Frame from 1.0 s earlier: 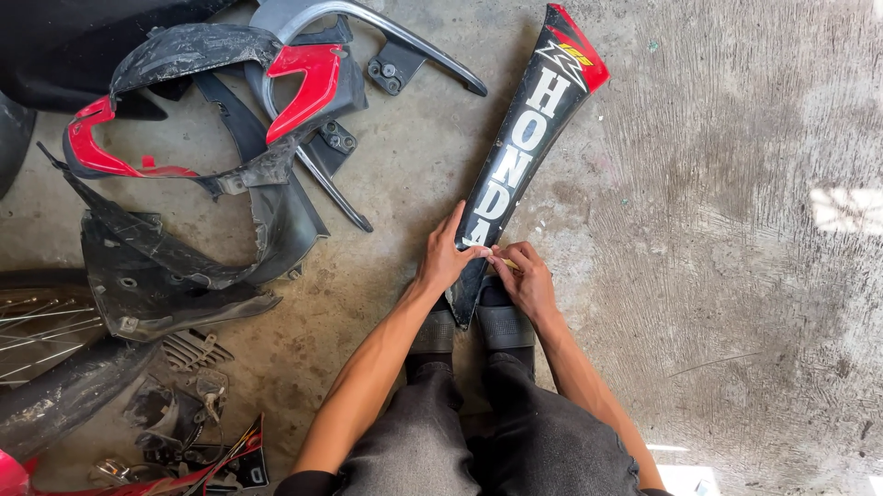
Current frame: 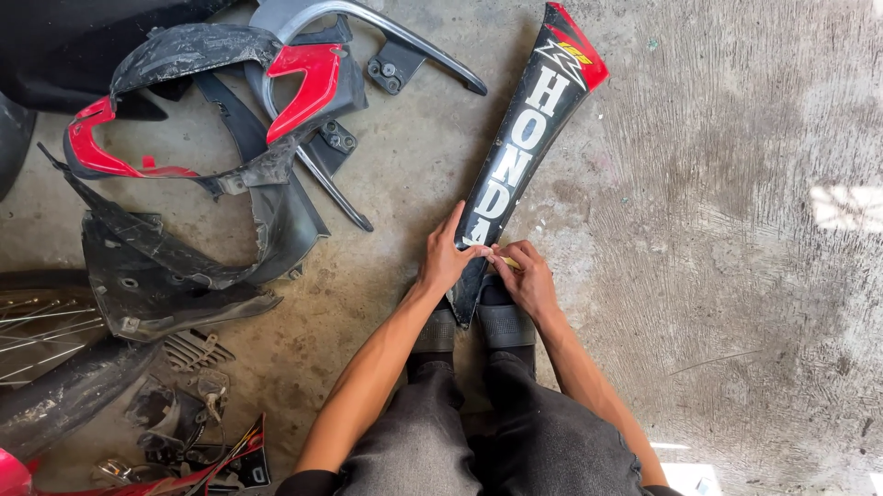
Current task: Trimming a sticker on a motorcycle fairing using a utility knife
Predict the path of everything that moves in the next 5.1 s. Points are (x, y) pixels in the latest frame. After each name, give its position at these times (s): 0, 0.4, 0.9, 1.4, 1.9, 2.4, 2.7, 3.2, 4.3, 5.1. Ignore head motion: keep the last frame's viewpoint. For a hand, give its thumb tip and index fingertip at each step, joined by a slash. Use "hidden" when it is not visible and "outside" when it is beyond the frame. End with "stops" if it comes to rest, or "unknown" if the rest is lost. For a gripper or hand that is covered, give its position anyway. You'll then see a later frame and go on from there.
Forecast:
yellow utility knife: (508, 260) (506, 264) (510, 259) (508, 264) (506, 264) (508, 259) (524, 237) (520, 244) (500, 267) (507, 269)
right hand: (490, 259)/(495, 257) (488, 259)/(491, 256) (492, 260)/(496, 257) (489, 261)/(492, 257) (488, 261)/(491, 258) (490, 254)/(492, 252) (530, 241)/(520, 246) (525, 248)/(518, 245) (495, 270)/(494, 258) (496, 269)/(495, 264)

